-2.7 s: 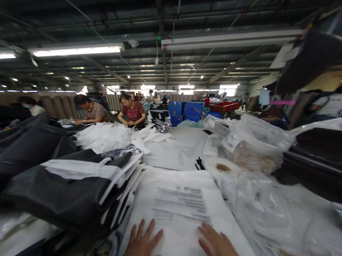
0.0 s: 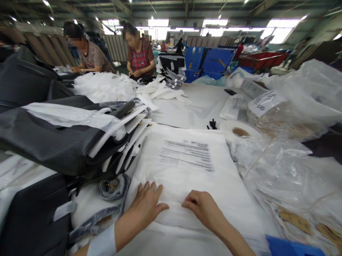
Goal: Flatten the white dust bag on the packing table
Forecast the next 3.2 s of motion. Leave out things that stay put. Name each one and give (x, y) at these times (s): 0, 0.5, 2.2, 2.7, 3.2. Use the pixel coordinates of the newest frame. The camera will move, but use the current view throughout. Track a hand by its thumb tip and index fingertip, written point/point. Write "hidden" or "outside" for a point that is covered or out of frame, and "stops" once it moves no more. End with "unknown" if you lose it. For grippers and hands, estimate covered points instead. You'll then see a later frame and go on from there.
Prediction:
white dust bag with printed text: (184, 174) (184, 174) (186, 171) (189, 163) (187, 169)
left hand: (165, 203)/(162, 186) (170, 196)/(165, 179) (144, 202)/(160, 193) (150, 188)/(159, 180) (141, 190)/(157, 185)

